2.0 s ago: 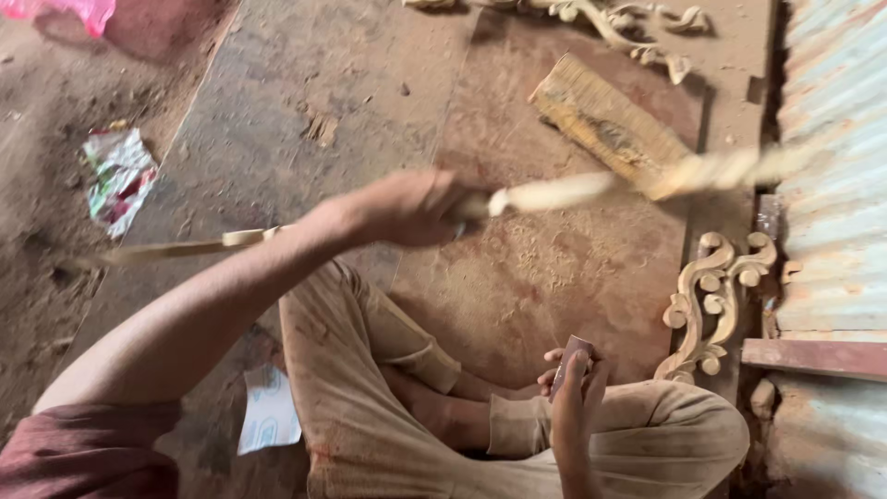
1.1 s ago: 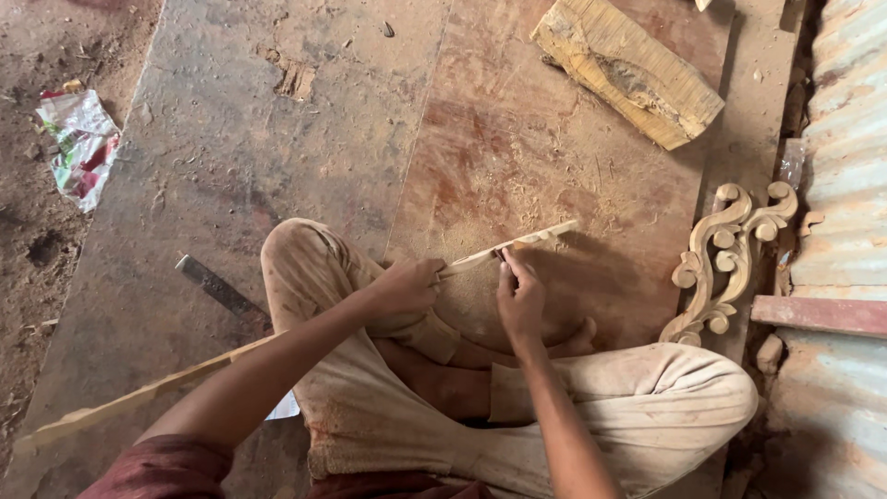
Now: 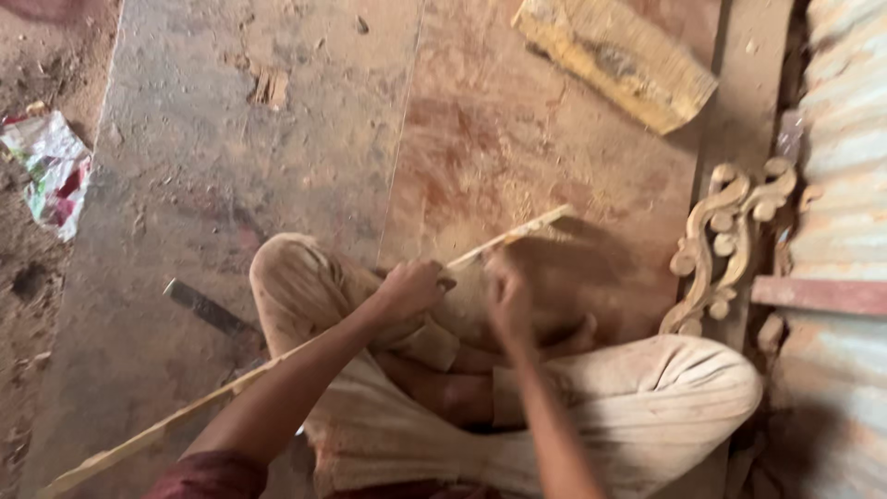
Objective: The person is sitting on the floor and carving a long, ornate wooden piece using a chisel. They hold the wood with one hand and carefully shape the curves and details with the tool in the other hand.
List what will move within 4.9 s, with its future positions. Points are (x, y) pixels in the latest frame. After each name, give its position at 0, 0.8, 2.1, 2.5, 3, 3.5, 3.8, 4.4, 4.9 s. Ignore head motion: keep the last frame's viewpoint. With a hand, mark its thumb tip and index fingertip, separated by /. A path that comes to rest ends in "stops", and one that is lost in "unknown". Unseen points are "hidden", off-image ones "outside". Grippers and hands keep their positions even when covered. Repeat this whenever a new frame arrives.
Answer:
long carved wooden strip: (316, 341) (331, 336) (337, 339) (332, 343) (328, 337) (327, 336) (323, 337) (326, 350) (323, 346)
small dark folded sandpaper: (492, 256) (493, 252) (495, 249) (495, 246) (493, 247) (498, 240) (496, 238) (479, 276) (488, 252)
left hand: (450, 287)/(435, 283) (452, 281)/(437, 277) outside/(620, 485) (439, 317)/(443, 274) (436, 284)/(434, 279) (433, 282)/(433, 279) (432, 282)/(433, 278) (437, 287)/(434, 286) (435, 284)/(436, 279)
right hand: (491, 270)/(488, 256) (493, 262)/(489, 250) (500, 254)/(498, 238) (499, 251)/(497, 236) (495, 262)/(491, 252) (495, 254)/(491, 246) (497, 251)/(489, 244) (499, 260)/(491, 256) (496, 258)/(488, 249)

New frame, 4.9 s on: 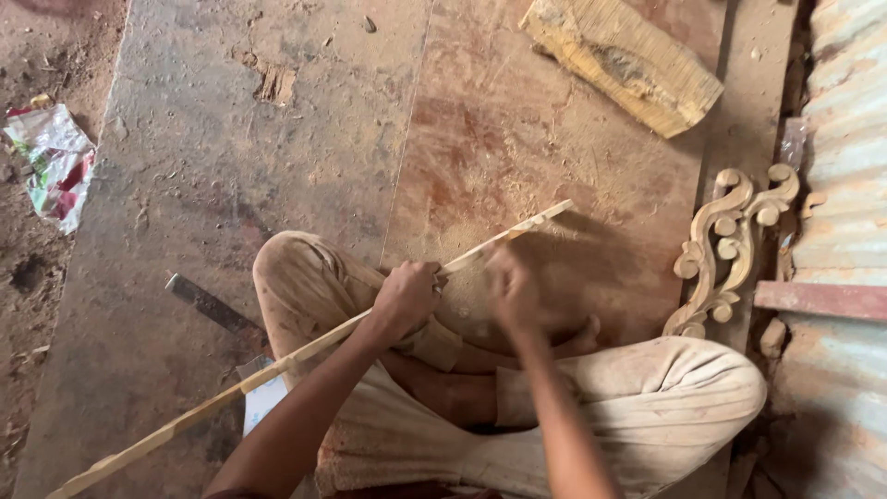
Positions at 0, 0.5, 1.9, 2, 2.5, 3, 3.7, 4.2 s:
long carved wooden strip: (326, 341) (328, 338) (328, 337) (332, 332) (333, 333) (326, 333) (338, 337) (386, 337)
small dark folded sandpaper: (492, 252) (498, 247) (486, 253) (503, 238) (501, 243) (494, 241) (503, 236) (528, 244)
left hand: (439, 283)/(440, 277) (440, 281)/(440, 275) (440, 279)/(439, 273) (440, 277)/(439, 273) (442, 276)/(437, 275) (435, 281)/(437, 274) (443, 280)/(439, 275) (457, 269)/(457, 279)
right hand: (500, 259)/(491, 250) (501, 252)/(496, 243) (498, 252)/(490, 247) (499, 253)/(492, 244) (497, 253)/(489, 250) (496, 252)/(487, 247) (498, 251)/(493, 240) (525, 248)/(515, 239)

